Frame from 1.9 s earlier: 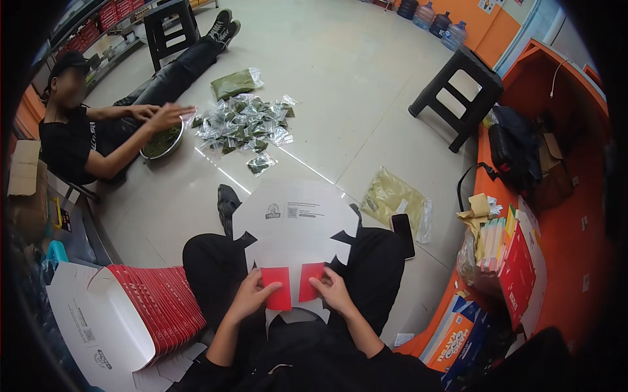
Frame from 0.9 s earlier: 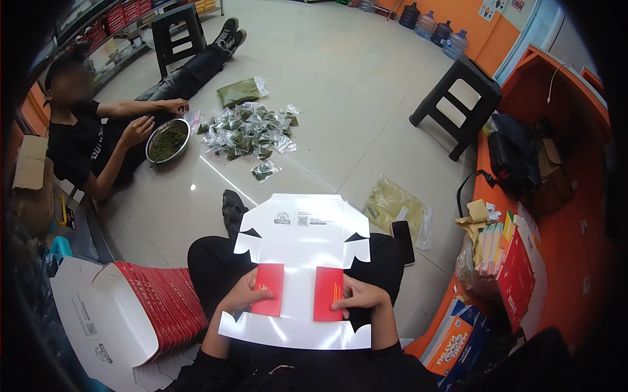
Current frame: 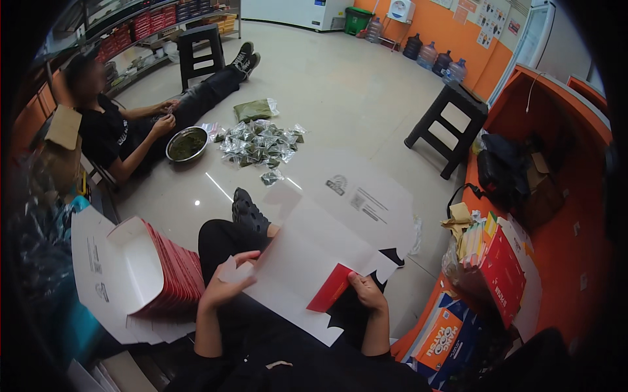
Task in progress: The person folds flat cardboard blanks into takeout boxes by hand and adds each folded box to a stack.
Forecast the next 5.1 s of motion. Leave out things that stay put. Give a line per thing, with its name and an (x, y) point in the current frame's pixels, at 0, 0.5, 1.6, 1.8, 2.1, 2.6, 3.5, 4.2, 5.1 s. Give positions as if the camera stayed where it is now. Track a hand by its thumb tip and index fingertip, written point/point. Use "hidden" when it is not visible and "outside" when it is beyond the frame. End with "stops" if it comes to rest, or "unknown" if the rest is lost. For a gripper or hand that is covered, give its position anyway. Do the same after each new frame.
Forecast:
red and white cardboard takeout box: (324, 245) (320, 246) (319, 164) (317, 177) (321, 195) (340, 181) (303, 195) (308, 194) (286, 189)
left hand: (255, 273)/(254, 253) (263, 271)/(264, 264) (269, 151)/(275, 152) (278, 156)/(277, 161) (288, 170)/(290, 172) (303, 169)/(301, 163) (305, 184)/(308, 179) (302, 183)/(307, 181) (266, 169)/(273, 169)
right hand: (350, 270)/(336, 268) (371, 286)/(359, 277) (393, 175)/(367, 166) (344, 172)/(330, 173) (328, 195)/(319, 196) (329, 188)/(320, 188) (334, 177)/(322, 188) (346, 173)/(332, 185) (329, 179)/(319, 192)

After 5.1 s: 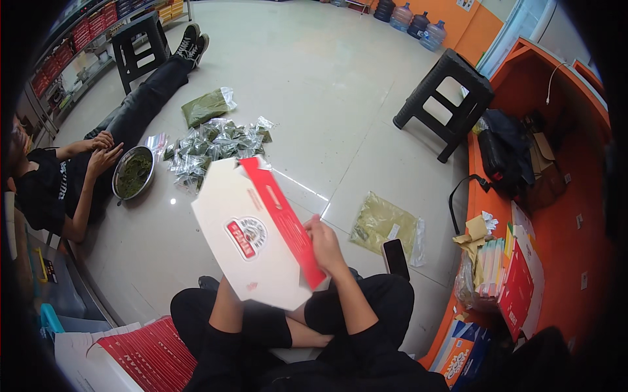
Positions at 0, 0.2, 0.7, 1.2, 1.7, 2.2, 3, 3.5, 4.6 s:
red and white cardboard takeout box: (257, 232) (240, 205) (253, 210) (287, 186) (271, 174) (283, 174) (302, 171) (266, 194) (254, 199)
left hand: (225, 209)/(236, 201) (204, 206)/(214, 195) (217, 208)/(224, 199) (233, 213)/(230, 197) (232, 201)/(237, 195) (267, 217)/(249, 193) (254, 220)/(217, 191) (285, 219)/(280, 205) (278, 216)/(270, 195)
right hand: (315, 215)/(302, 227) (348, 206)/(318, 214) (317, 228)/(321, 199) (337, 207)/(328, 222) (307, 222)/(307, 214) (315, 219)/(320, 195) (331, 212)/(341, 202) (304, 228)/(310, 210) (301, 233)/(293, 222)

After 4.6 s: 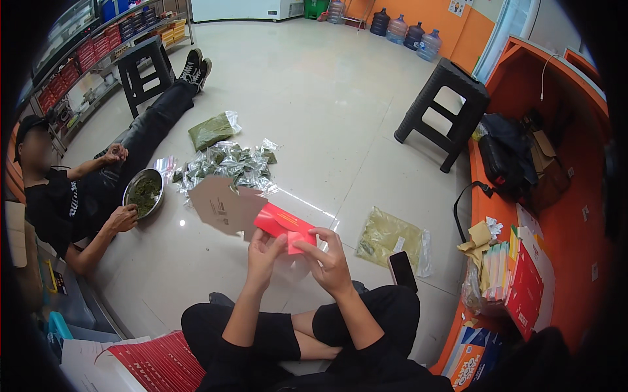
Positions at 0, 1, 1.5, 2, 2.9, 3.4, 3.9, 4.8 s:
red and white cardboard takeout box: (260, 218) (262, 220) (265, 222) (296, 237) (290, 250) (293, 271) (287, 259) (282, 207)
left hand: (284, 233)/(275, 214) (285, 236)/(280, 223) (292, 241)/(291, 226) (290, 253)/(295, 242) (295, 274)/(302, 256) (293, 281)/(302, 265) (284, 262)/(287, 241) (226, 219)/(216, 215)
right hand: (306, 249)/(298, 239) (303, 251)/(296, 240) (302, 247)/(300, 231) (318, 238)/(314, 226) (306, 261)/(311, 250) (302, 276)/(307, 264) (296, 265)/(294, 250) (321, 252)/(325, 224)

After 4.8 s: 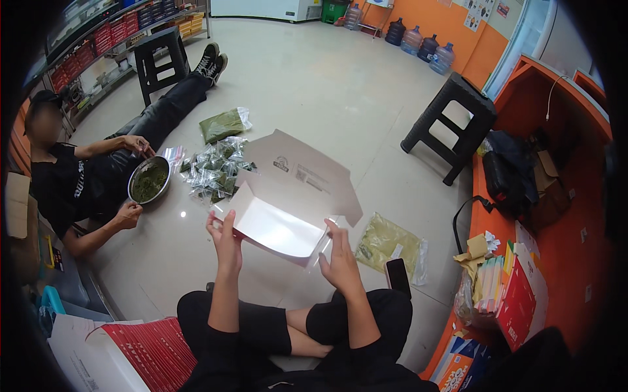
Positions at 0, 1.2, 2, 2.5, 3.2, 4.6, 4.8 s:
red and white cardboard takeout box: (287, 204) (336, 241) (338, 245) (341, 242) (334, 244) (306, 233) (309, 231)
left hand: (232, 211)/(222, 207) (306, 249)/(317, 228) (298, 244)/(308, 227) (300, 248)/(308, 241) (303, 246)/(304, 233) (295, 252)/(285, 219) (294, 249)/(284, 217)
right hand: (322, 250)/(328, 223) (329, 231)/(321, 234) (322, 233)/(315, 235) (327, 232)/(319, 235) (315, 237)/(309, 241) (308, 242)/(310, 233) (307, 241)/(309, 228)

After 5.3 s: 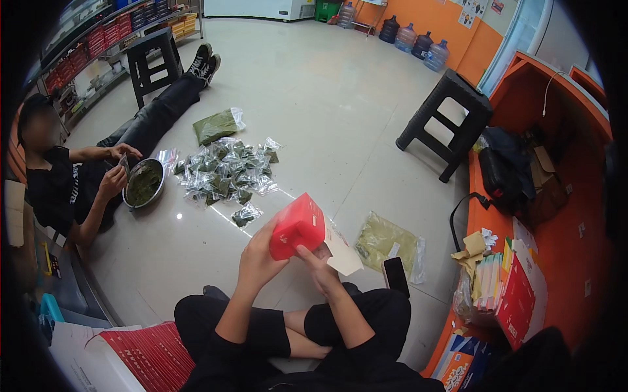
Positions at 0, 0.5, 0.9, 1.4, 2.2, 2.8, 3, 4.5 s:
red and white cardboard takeout box: (309, 232) (308, 234) (304, 231) (308, 233) (314, 236) (297, 202) (291, 208) (89, 369)
left hand: (288, 251)/(276, 216) (287, 251)/(276, 215) (289, 250)/(275, 212) (290, 250)/(274, 212) (298, 252)/(280, 219) (263, 222)/(262, 214) (249, 225)/(251, 216) unknown

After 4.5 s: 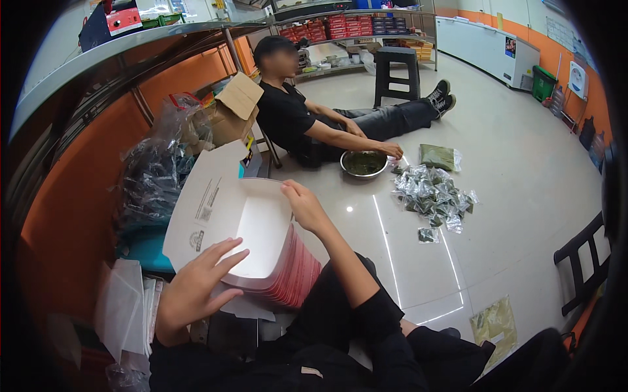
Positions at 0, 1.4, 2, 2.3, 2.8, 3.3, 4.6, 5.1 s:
red and white cardboard takeout box: (235, 220) (225, 232) (227, 233) (227, 233) (227, 235) (232, 229) (227, 233) (228, 235)
left hand: (241, 286)/(244, 257) (251, 296)/(249, 286) (256, 290)/(253, 285) (257, 290)/(252, 285) (255, 292)/(252, 287) (229, 263)/(239, 232) (272, 218)/(275, 206) (253, 211)/(259, 198)
right hand: (286, 184)/(281, 186) (282, 196)/(278, 201) (288, 208)/(280, 204) (284, 215)/(278, 206) (288, 212)/(283, 209) (289, 212)/(284, 207) (292, 208)/(290, 206) (294, 212)/(289, 209)

